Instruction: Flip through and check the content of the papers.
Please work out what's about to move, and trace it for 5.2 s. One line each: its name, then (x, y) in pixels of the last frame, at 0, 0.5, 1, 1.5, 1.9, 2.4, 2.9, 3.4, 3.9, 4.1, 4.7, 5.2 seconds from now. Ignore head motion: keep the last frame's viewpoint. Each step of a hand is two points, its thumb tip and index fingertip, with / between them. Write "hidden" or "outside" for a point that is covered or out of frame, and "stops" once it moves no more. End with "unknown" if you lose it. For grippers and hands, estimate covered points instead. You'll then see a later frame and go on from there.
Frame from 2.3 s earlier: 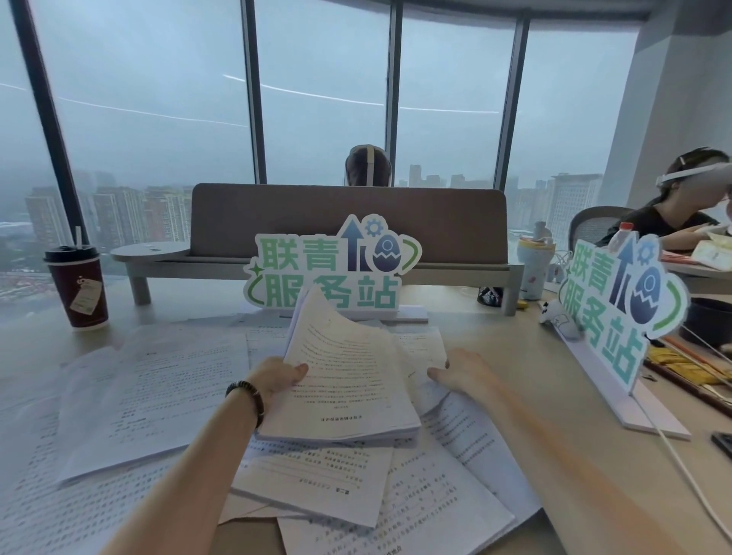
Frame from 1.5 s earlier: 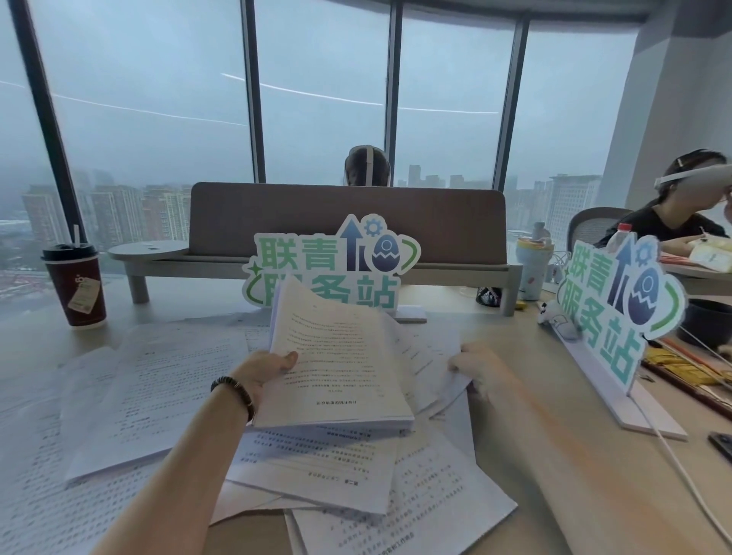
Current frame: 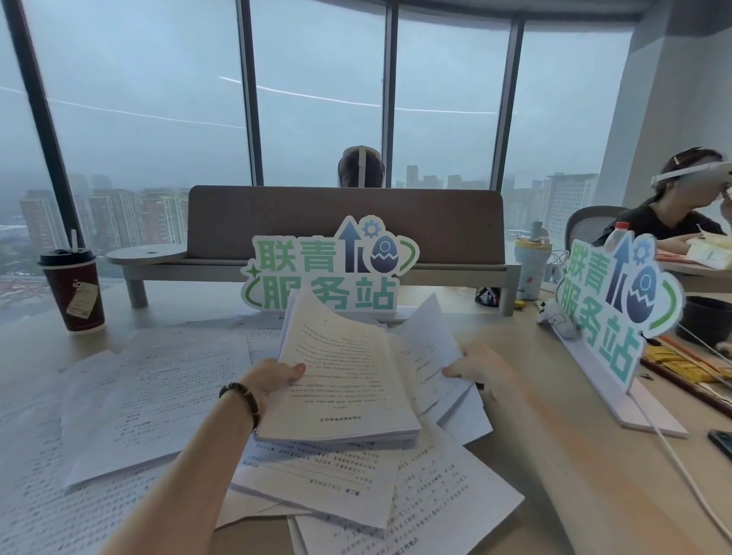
stack of printed papers: (336, 375) (337, 375) (337, 376) (343, 380) (343, 373) (306, 361) (297, 354) (325, 347) (364, 359) (366, 360) (364, 299) (367, 286)
loose printed sheets: (432, 360) (432, 360) (436, 360) (438, 312) (430, 279) (381, 341) (386, 364) (382, 363) hidden hidden hidden hidden
left hand: (307, 370)/(305, 376) (307, 371)/(301, 377) (308, 371)/(303, 377) (309, 370)/(302, 380) (311, 367)/(311, 370) (301, 335)/(321, 341) (306, 337)/(309, 348) (323, 350)/(324, 348) (320, 332)/(328, 343) (331, 340)/(336, 340) (328, 319)/(333, 308) (294, 280)/(323, 273)
right hand: (441, 375)/(446, 370) (446, 383)/(448, 376) (437, 359)/(439, 362) (420, 269)/(424, 277) (417, 228)/(417, 235) (431, 337)/(433, 330) (430, 376)/(415, 360) (424, 360)/(418, 358) (422, 365)/(417, 358) (417, 358)/(411, 355) (419, 314)/(412, 298) (417, 300)/(416, 293)

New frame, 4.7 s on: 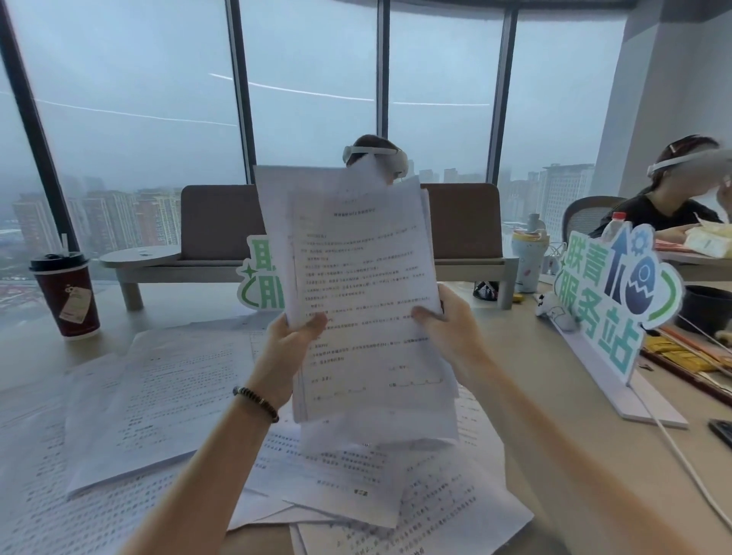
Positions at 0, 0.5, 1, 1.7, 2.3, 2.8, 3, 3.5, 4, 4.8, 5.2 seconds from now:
stack of printed papers: (360, 298) (363, 284) (362, 294) (364, 311) (358, 308) (350, 315) (334, 355) (335, 375) (331, 367) (334, 373) (334, 375)
loose printed sheets: (329, 477) (329, 477) (329, 477) (329, 477) (329, 477) (329, 477) (329, 477) (344, 467) (410, 426) (426, 413) (430, 415)
left hand: (324, 318)/(329, 307) (288, 280)/(318, 272) (284, 291)/(321, 280) (303, 295)/(334, 295) (325, 328)/(332, 321) (317, 325)/(318, 321) (304, 353)/(304, 356) (304, 369)/(297, 376) (299, 364)/(296, 368) (302, 373)/(299, 375) (304, 372)/(300, 374)
right hand: (416, 311)/(409, 295) (414, 297)/(413, 290) (414, 289)/(414, 279) (417, 298)/(428, 275) (407, 322)/(415, 314) (403, 313)/(398, 314) (418, 325)/(417, 347) (401, 380)/(425, 350) (435, 356)/(450, 369) (456, 365)/(460, 362) (460, 373)/(469, 368)

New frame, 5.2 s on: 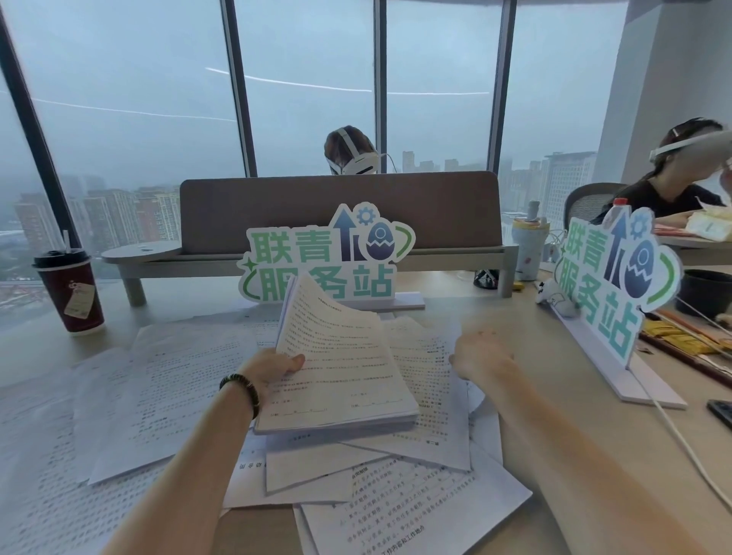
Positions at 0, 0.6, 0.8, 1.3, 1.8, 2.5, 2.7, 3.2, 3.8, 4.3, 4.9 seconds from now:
stack of printed papers: (335, 364) (334, 360) (335, 359) (333, 359) (335, 359) (334, 358) (335, 359) (337, 360) (336, 368) (339, 370) (332, 340)
loose printed sheets: (429, 398) (430, 388) (427, 359) (430, 370) (427, 358) (430, 373) (436, 360) (436, 353) (434, 306) (423, 262) (383, 332)
left hand: (306, 362)/(302, 364) (305, 359)/(302, 361) (305, 358)/(303, 361) (305, 358)/(303, 360) (305, 358)/(302, 361) (304, 357)/(303, 358) (305, 358)/(304, 359) (307, 361)/(304, 363) (307, 364)/(303, 366) (306, 351)/(303, 360) (318, 319)/(327, 333)
right hand: (460, 360)/(469, 355) (439, 352)/(454, 356) (443, 323)/(466, 342) (459, 344)/(476, 346) (446, 342)/(467, 344) (444, 348)/(461, 358) (455, 346)/(461, 348) (444, 337)/(451, 341) (424, 264)/(431, 268) (420, 209)/(420, 211) (424, 331)/(425, 328)

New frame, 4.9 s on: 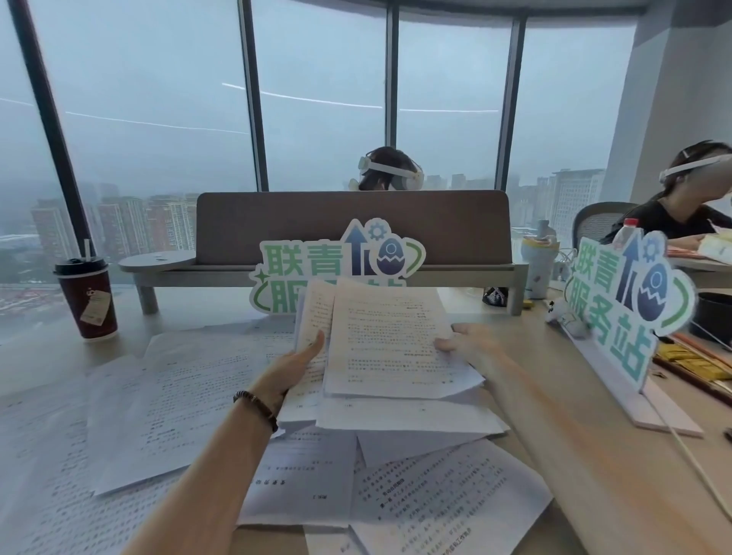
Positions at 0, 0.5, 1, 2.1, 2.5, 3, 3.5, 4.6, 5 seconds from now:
stack of printed papers: (343, 355) (375, 363) (372, 306) (367, 310) (363, 313) (362, 322) (342, 370) (331, 373) (332, 374)
loose printed sheets: hidden hidden (423, 430) (423, 430) (423, 430) (423, 430) (432, 403) (429, 452) (431, 455)
left hand: (330, 333)/(337, 347) (336, 359)/(340, 356) (327, 321)/(335, 308) (329, 323)/(337, 319) (338, 337)/(341, 330) (328, 325)/(333, 333) (309, 369)/(309, 369) (294, 371)/(296, 373) (294, 373)/(290, 377)
right hand: (435, 349)/(435, 346) (416, 359)/(410, 343) (423, 313)/(420, 290) (413, 256)/(455, 203) (408, 340)/(416, 321) (406, 340)/(407, 314) (431, 364)/(444, 367) (435, 397)/(439, 394) (428, 399)/(429, 384)

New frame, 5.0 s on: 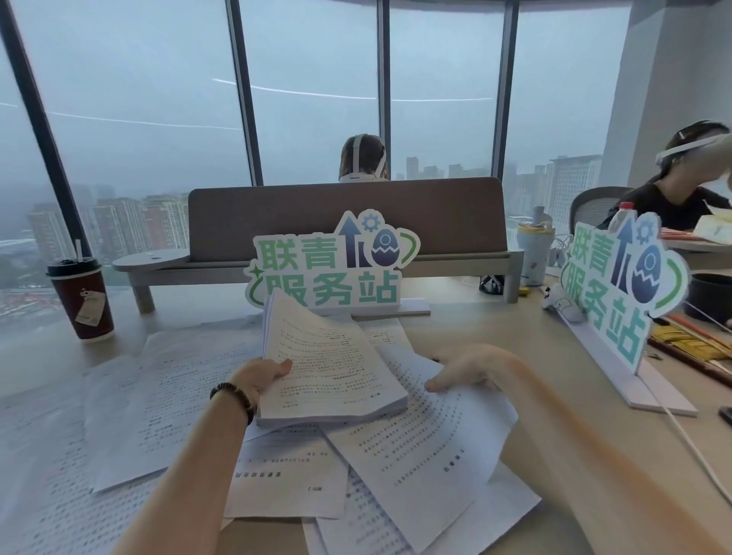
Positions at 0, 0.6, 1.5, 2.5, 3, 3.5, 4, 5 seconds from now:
stack of printed papers: (329, 366) (321, 358) (325, 361) (325, 349) (324, 355) (329, 364) (334, 373) (347, 379)
loose printed sheets: (423, 441) (418, 400) (417, 384) (417, 378) (432, 367) (435, 374) (436, 373) (438, 317)
left hand: (291, 366)/(288, 371) (287, 361)/(290, 359) (292, 362)/(300, 359) (293, 353)/(301, 349) (294, 356)/(301, 351) (298, 362)/(307, 362) (303, 366)/(309, 368) (314, 368)/(314, 371)
right hand: (424, 387)/(425, 373) (434, 385)/(434, 371) (413, 369)/(417, 363) (401, 380)/(410, 378) (437, 369)/(453, 365) (442, 368)/(445, 364) (432, 347)/(434, 351) (414, 244)/(415, 259)

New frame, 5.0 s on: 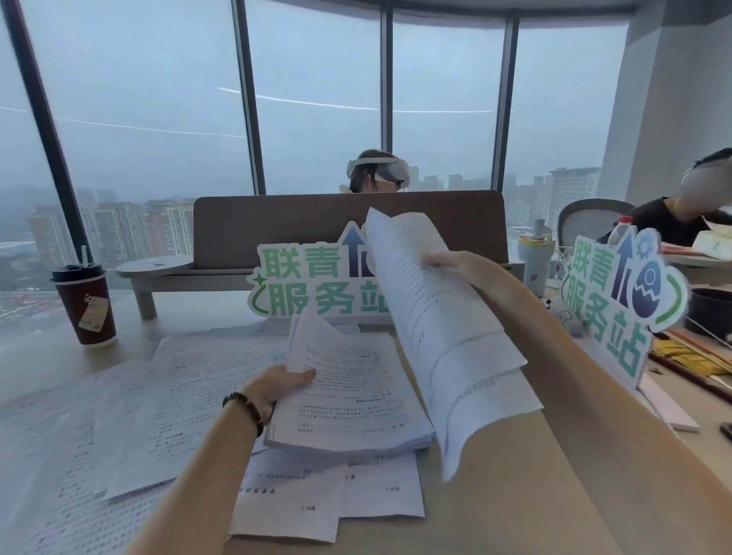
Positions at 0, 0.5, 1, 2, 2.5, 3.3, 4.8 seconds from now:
stack of printed papers: (349, 389) (319, 382) (378, 383) (380, 277) (377, 287) (376, 304) (376, 315)
loose printed sheets: (446, 332) (399, 364) hidden hidden hidden hidden hidden
left hand: (317, 378)/(316, 380) (320, 336)/(327, 356) (332, 371)/(337, 372) (338, 294)/(344, 281) (333, 306)/(344, 299) (306, 286)/(339, 281) (341, 322)/(343, 335)
right hand: (418, 256)/(418, 270) (431, 336)/(434, 333) (424, 348)/(421, 353) (434, 269)/(431, 255) (425, 286)/(423, 271) (426, 269)/(430, 258) (413, 318)/(414, 311)

